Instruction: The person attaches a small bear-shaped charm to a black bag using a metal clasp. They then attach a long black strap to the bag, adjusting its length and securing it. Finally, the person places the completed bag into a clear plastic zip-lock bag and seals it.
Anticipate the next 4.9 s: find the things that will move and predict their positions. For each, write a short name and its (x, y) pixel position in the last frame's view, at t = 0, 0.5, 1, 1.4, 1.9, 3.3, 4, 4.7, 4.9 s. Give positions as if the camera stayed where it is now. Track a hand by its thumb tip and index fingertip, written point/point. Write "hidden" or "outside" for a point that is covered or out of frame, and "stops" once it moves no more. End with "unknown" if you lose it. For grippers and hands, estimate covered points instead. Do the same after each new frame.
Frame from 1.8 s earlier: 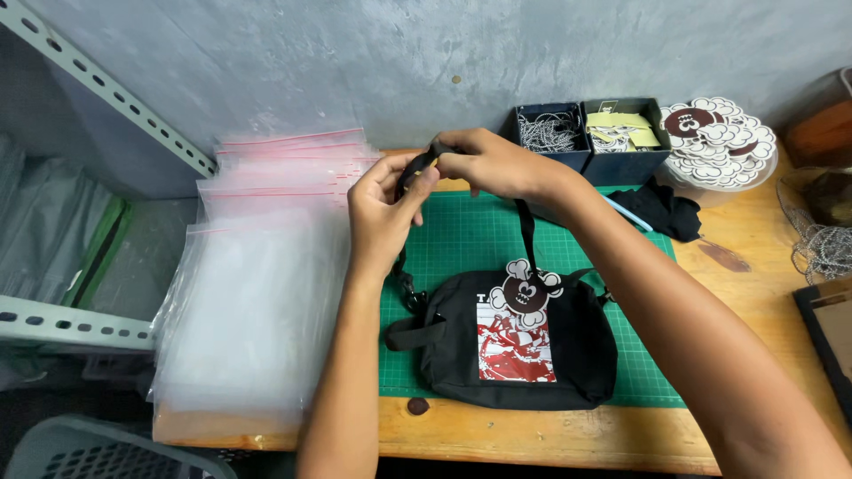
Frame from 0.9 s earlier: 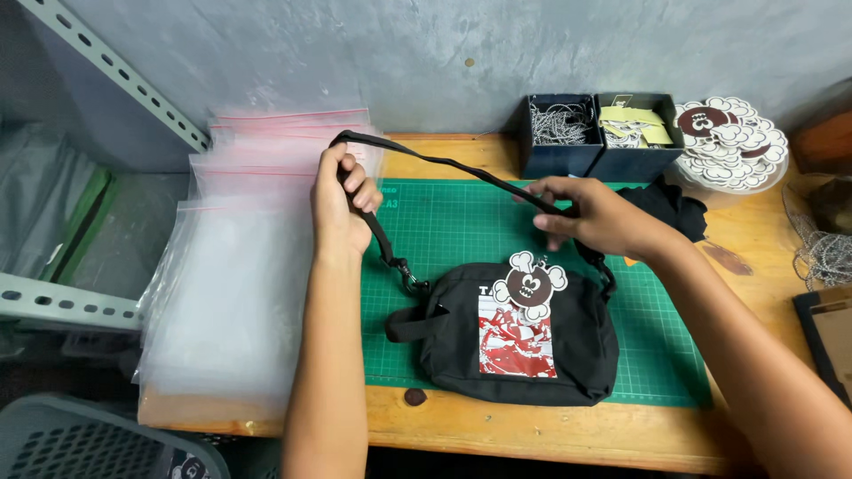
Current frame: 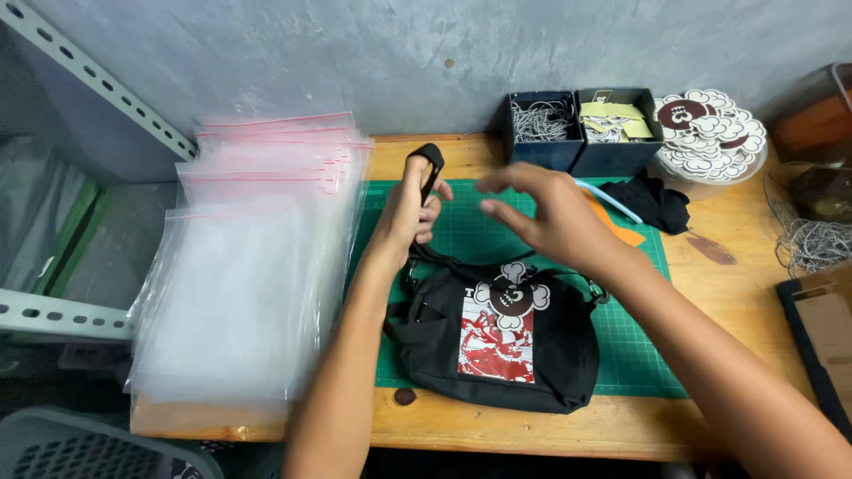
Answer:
left hand: (428, 155)/(451, 195) (460, 228)/(460, 197) (467, 225)/(464, 191) (464, 224)/(464, 197) (460, 206)/(457, 191) (468, 244)/(471, 223) (456, 237)/(466, 223) (462, 270)/(473, 266) (475, 259)/(484, 258)
right hand: (482, 211)/(478, 193) (505, 156)/(491, 139) (542, 214)/(527, 198) (540, 223)/(524, 221) (512, 273)/(507, 223) (525, 244)/(524, 188) (536, 239)/(532, 229) (537, 237)/(540, 229) (544, 240)/(547, 231)

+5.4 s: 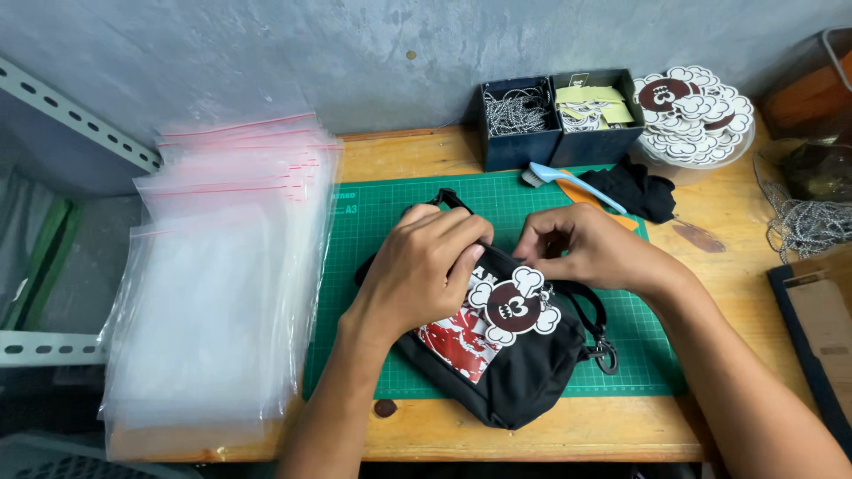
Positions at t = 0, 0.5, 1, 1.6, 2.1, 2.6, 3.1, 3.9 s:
black printed pouch bag with strap and skull tag: (482, 333) (487, 341) (485, 335) (501, 317) (494, 324) (496, 316) (497, 316) (488, 302)
left hand: (480, 242)/(491, 242) (497, 247)/(502, 247) (476, 237)/(483, 234) (482, 237)/(465, 244) (480, 247)/(460, 256) (478, 240)/(454, 250) (481, 246)/(451, 249) (442, 241)/(431, 218)
right hand: (526, 273)/(525, 269) (509, 298)/(515, 293) (521, 211)/(492, 264) (521, 272)/(517, 278) (521, 284)/(500, 266) (506, 251)/(510, 266) (508, 250)/(512, 265) (525, 221)/(515, 206)

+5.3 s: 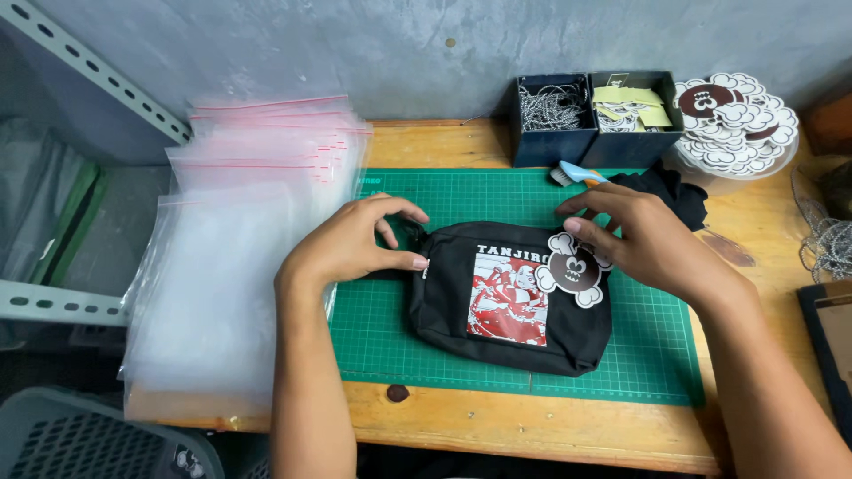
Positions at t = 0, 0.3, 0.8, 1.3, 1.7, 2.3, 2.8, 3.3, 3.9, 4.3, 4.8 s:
black printed pouch bag with strap and skull tag: (510, 298) (510, 299) (507, 298) (507, 297) (510, 299) (524, 290) (529, 278) (512, 291) stops
clear plastic zip-lock bag: (216, 285) (216, 285) (216, 285) (216, 285) (216, 285) (216, 285) (216, 285) (216, 285) (216, 285) (212, 288) (247, 270)
left hand: (423, 267)/(427, 229) (421, 270)/(410, 232) (433, 262)/(406, 248) (434, 259)/(414, 274) (434, 273)/(412, 283) (404, 241)/(394, 243) (404, 224)/(391, 214) (345, 197)/(329, 232) (232, 315)/(222, 313) (249, 320)/(243, 313) (233, 319)/(247, 314)
right hand: (571, 226)/(562, 219) (594, 208)/(586, 202) (609, 203)/(608, 197) (576, 265)/(575, 249) (559, 241)/(560, 214) (542, 243)/(550, 226) (551, 232)/(562, 214) (479, 201)/(488, 196) (275, 258)/(271, 254) (263, 271)/(267, 265) (306, 179)/(321, 172)

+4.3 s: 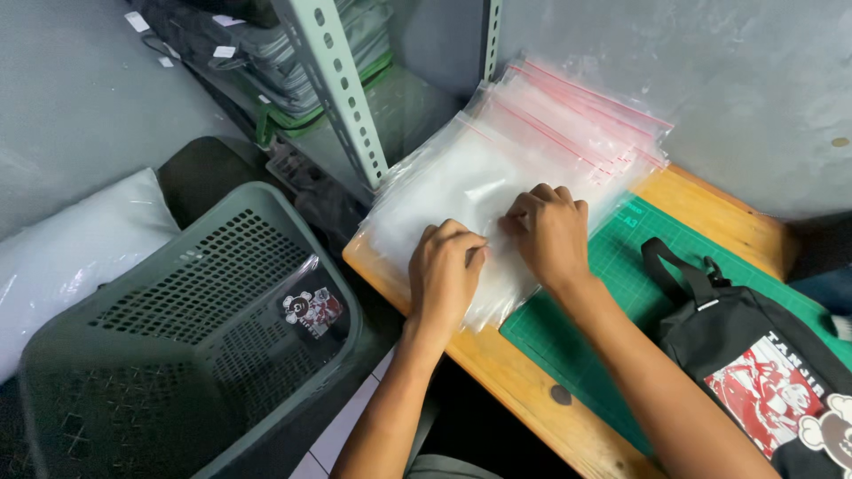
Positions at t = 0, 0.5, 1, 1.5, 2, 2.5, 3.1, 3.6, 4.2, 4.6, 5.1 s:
black printed pouch bag with strap and skull tag: (762, 386) (762, 386) (762, 386) (762, 386) (762, 386) (762, 386) (776, 403) outside (824, 409) (801, 409) (818, 420)
clear plastic zip-lock bag: (455, 208) (514, 216) (703, 214) (699, 260) (702, 259) (713, 267) (712, 226) (703, 226) stops
left hand: (484, 253)/(483, 245) (553, 257)/(559, 260) (641, 247)/(683, 224) (788, 314)/(765, 313) (770, 268)/(748, 272) (787, 313)/(811, 326) (719, 244)/(762, 242) (712, 270)/(768, 264) (749, 307)/(780, 308) (762, 322)/(783, 302) (730, 276)/(791, 255)
right hand: (509, 223)/(515, 220) (616, 179)/(616, 179) (787, 280)/(777, 282) (732, 322)/(734, 332) (778, 333)/(774, 354) (779, 333)/(787, 326) (774, 355)/(808, 330) outside/(832, 397) (838, 354)/(823, 344) (814, 351)/(795, 345) (808, 363)/(805, 357)

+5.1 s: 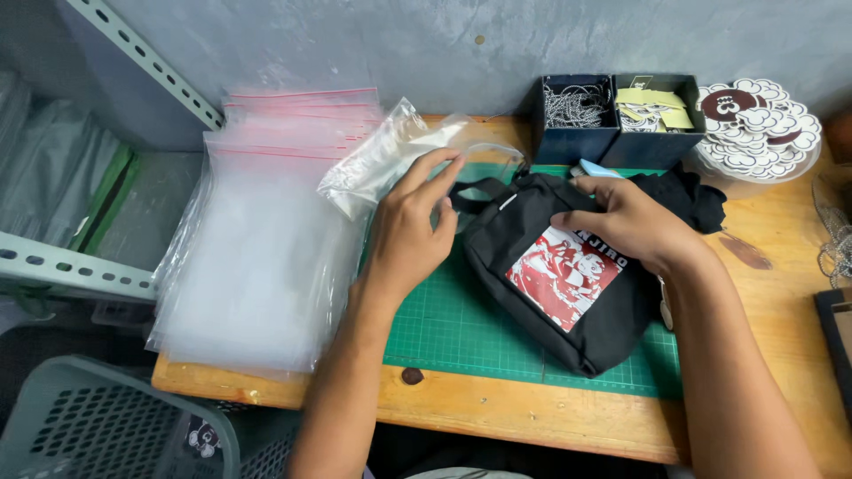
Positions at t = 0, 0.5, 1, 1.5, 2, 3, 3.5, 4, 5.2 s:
black printed pouch bag with strap and skull tag: (564, 271) (569, 279) (571, 274) (574, 268) (541, 271) (499, 248) (492, 240) (497, 237) (489, 226)
clear plastic zip-lock bag: (415, 165) (457, 162) (471, 166) (479, 170) (473, 198) (462, 209) (460, 203) (478, 209) (480, 205)
left hand: (445, 200)/(466, 158) (453, 227)/(515, 196) (454, 220)/(501, 201) (458, 239)/(475, 230) (478, 279)/(495, 281) (530, 328)/(498, 288) (520, 321)/(486, 273) (517, 311)/(510, 297) (517, 296)/(516, 272)
right hand: (550, 225)/(551, 219) (554, 223)/(548, 195) (558, 212)/(549, 203) (562, 209)/(565, 206) (530, 212)/(535, 165) (564, 297)/(546, 219) (548, 299)/(524, 199) (542, 291)/(549, 222) (574, 249)/(581, 225)

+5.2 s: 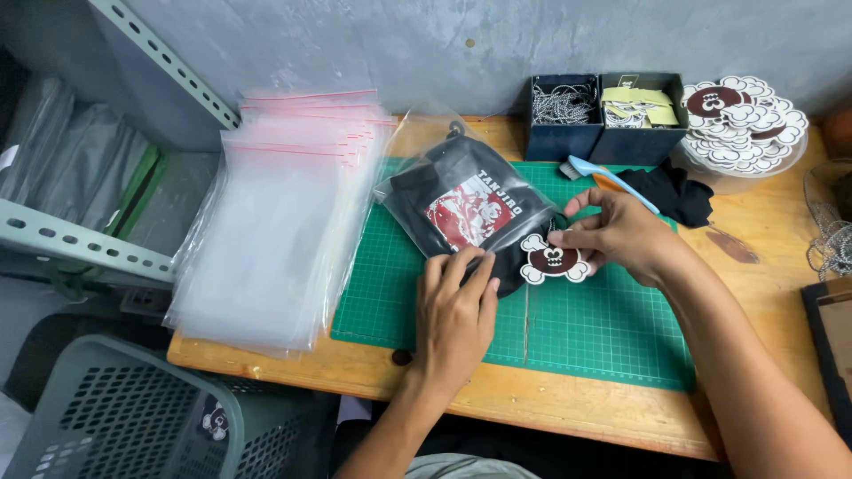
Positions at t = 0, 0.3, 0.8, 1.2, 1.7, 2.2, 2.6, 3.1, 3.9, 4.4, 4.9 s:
black printed pouch bag with strap and skull tag: (471, 216) (460, 207) (456, 208) (456, 207) (458, 205) (457, 206) (462, 208) (480, 230) (492, 221) (482, 226) (484, 224)
clear plastic zip-lock bag: (461, 194) (452, 185) (449, 188) (451, 188) (453, 189) (458, 193) (470, 208) (485, 232) (497, 219) (487, 226) (487, 224)
left hand: (494, 280)/(494, 257) (496, 279)/(483, 246) (494, 282)/(478, 245) (485, 279)/(484, 246) (481, 273)/(489, 248) (478, 272)/(503, 252) (512, 289)/(546, 271) (491, 243)/(477, 202) (419, 192)/(405, 185) (405, 201)/(404, 181) (410, 210)/(396, 188)
right hand: (557, 240)/(566, 218) (546, 227)/(552, 218) (536, 249)/(544, 201) (522, 252)/(527, 186) (550, 258)/(537, 193) (529, 251)/(541, 165) (534, 233)/(560, 211) (564, 231)/(546, 195) (575, 191)/(605, 159) (566, 197)/(577, 236) (565, 210)/(569, 212)

